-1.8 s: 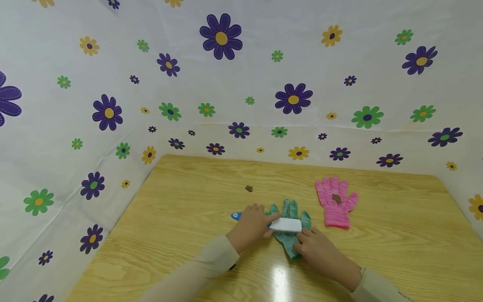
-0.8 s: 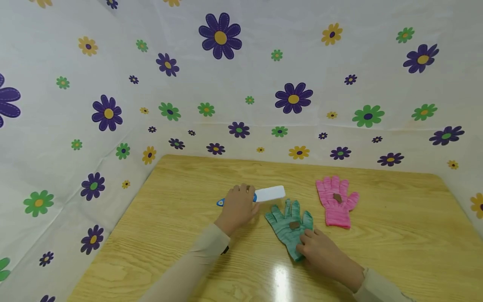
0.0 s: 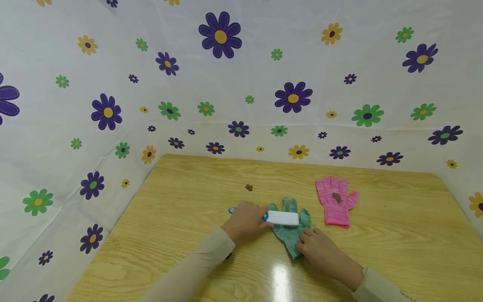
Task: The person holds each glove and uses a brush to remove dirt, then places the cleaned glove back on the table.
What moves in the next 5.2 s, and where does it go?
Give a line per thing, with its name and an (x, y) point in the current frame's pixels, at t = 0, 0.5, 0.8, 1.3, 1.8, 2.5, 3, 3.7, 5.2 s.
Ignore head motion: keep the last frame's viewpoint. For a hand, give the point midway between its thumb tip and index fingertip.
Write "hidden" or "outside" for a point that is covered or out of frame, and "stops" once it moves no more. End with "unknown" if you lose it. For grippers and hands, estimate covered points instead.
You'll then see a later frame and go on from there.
white and blue scrub brush: (266, 216) (267, 218) (260, 215) (272, 216) (260, 202) (270, 220) (257, 207) (257, 209) (266, 219)
left hand: (258, 216) (261, 216) (256, 212) (265, 215) (254, 200) (265, 219) (251, 205) (254, 208) (260, 218)

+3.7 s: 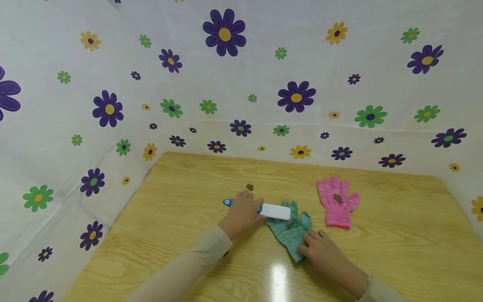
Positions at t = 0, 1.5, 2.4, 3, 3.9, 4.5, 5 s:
white and blue scrub brush: (258, 209) (266, 219) (266, 216) (262, 210) (264, 208) (272, 230) (258, 208)
left hand: (255, 207) (260, 217) (262, 212) (259, 211) (257, 206) (267, 225) (254, 209)

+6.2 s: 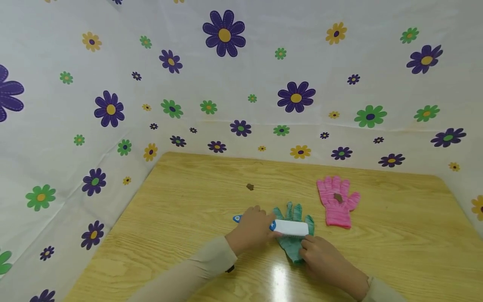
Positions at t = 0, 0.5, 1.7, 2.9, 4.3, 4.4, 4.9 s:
white and blue scrub brush: (272, 225) (266, 213) (258, 204) (269, 221) (270, 232) (271, 232) (270, 214)
green knit glove: (294, 234) (295, 236) (292, 235) (276, 207) (284, 228) (283, 228) (289, 234)
left hand: (266, 222) (261, 211) (252, 202) (263, 220) (265, 232) (265, 231) (263, 215)
right hand: (294, 253) (297, 258) (290, 255) (294, 242) (283, 252) (282, 251) (285, 254)

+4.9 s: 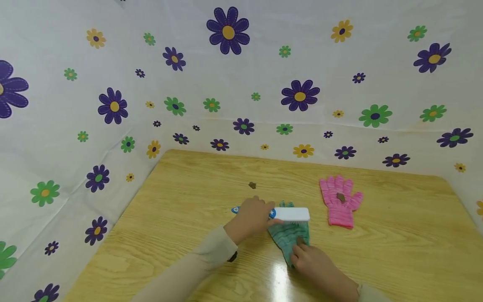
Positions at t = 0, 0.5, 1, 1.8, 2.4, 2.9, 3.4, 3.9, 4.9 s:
white and blue scrub brush: (272, 213) (273, 219) (272, 225) (272, 237) (271, 229) (254, 207) (283, 230) (311, 246) (278, 215)
green knit glove: (291, 233) (292, 230) (292, 238) (291, 237) (296, 237) (296, 238) (294, 244) (285, 264) (284, 251)
brown dirt piece: hidden (301, 232) (298, 242) hidden hidden hidden (335, 261) hidden hidden
left hand: (265, 213) (266, 217) (268, 224) (266, 236) (264, 225) (250, 206) (277, 231) (298, 245) (272, 214)
right hand: (286, 253) (289, 248) (289, 255) (293, 257) (294, 258) (293, 259) (290, 264) (282, 281) (287, 271)

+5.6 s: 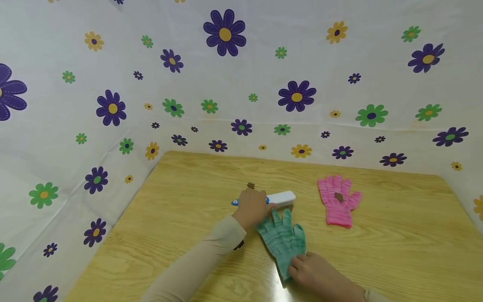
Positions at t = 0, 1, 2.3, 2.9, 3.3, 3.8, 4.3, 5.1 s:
white and blue scrub brush: (265, 200) (264, 202) (236, 190) (232, 216) (247, 216) (268, 210) (269, 213) (272, 212)
green knit glove: (285, 242) (296, 251) hidden (292, 195) stops
pink knit glove: (338, 200) (338, 200) (338, 200) (338, 200) (338, 200) (337, 199) (337, 200) (339, 224)
brown dirt piece: (286, 208) hidden (262, 186) stops
brown dirt piece: (339, 197) (339, 197) (339, 197) (339, 197) (339, 197) (338, 197) (339, 198) (341, 222)
left hand: (259, 203) (257, 200) (232, 190) (232, 215) (246, 215) (265, 208) (267, 211) (269, 211)
right hand: (286, 265) (296, 275) unknown

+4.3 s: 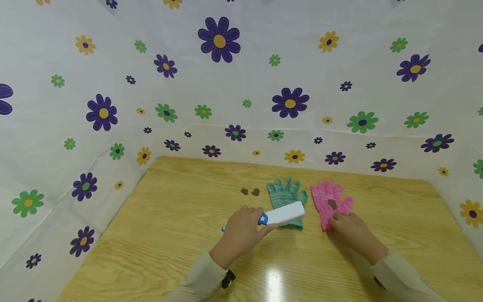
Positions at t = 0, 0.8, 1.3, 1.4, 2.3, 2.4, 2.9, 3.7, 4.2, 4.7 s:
white and blue scrub brush: (263, 219) (266, 219) (277, 220) (280, 220) (316, 234) (315, 237) (308, 212) (304, 209) (310, 226) (315, 239)
pink knit glove: (331, 206) (333, 229) (334, 230) (336, 232) (338, 243) stops
brown dirt piece: (332, 204) (335, 228) (335, 231) (336, 233) (337, 240) (338, 241) (338, 245) (338, 245) (338, 240) hidden
left hand: (261, 218) (263, 217) (273, 219) (274, 220) (305, 231) (305, 234) (300, 214) (297, 212) (299, 223) (303, 235)
right hand: (320, 223) (319, 249) (323, 245) (323, 246) (323, 262) (323, 262) (323, 264) (326, 264) stops

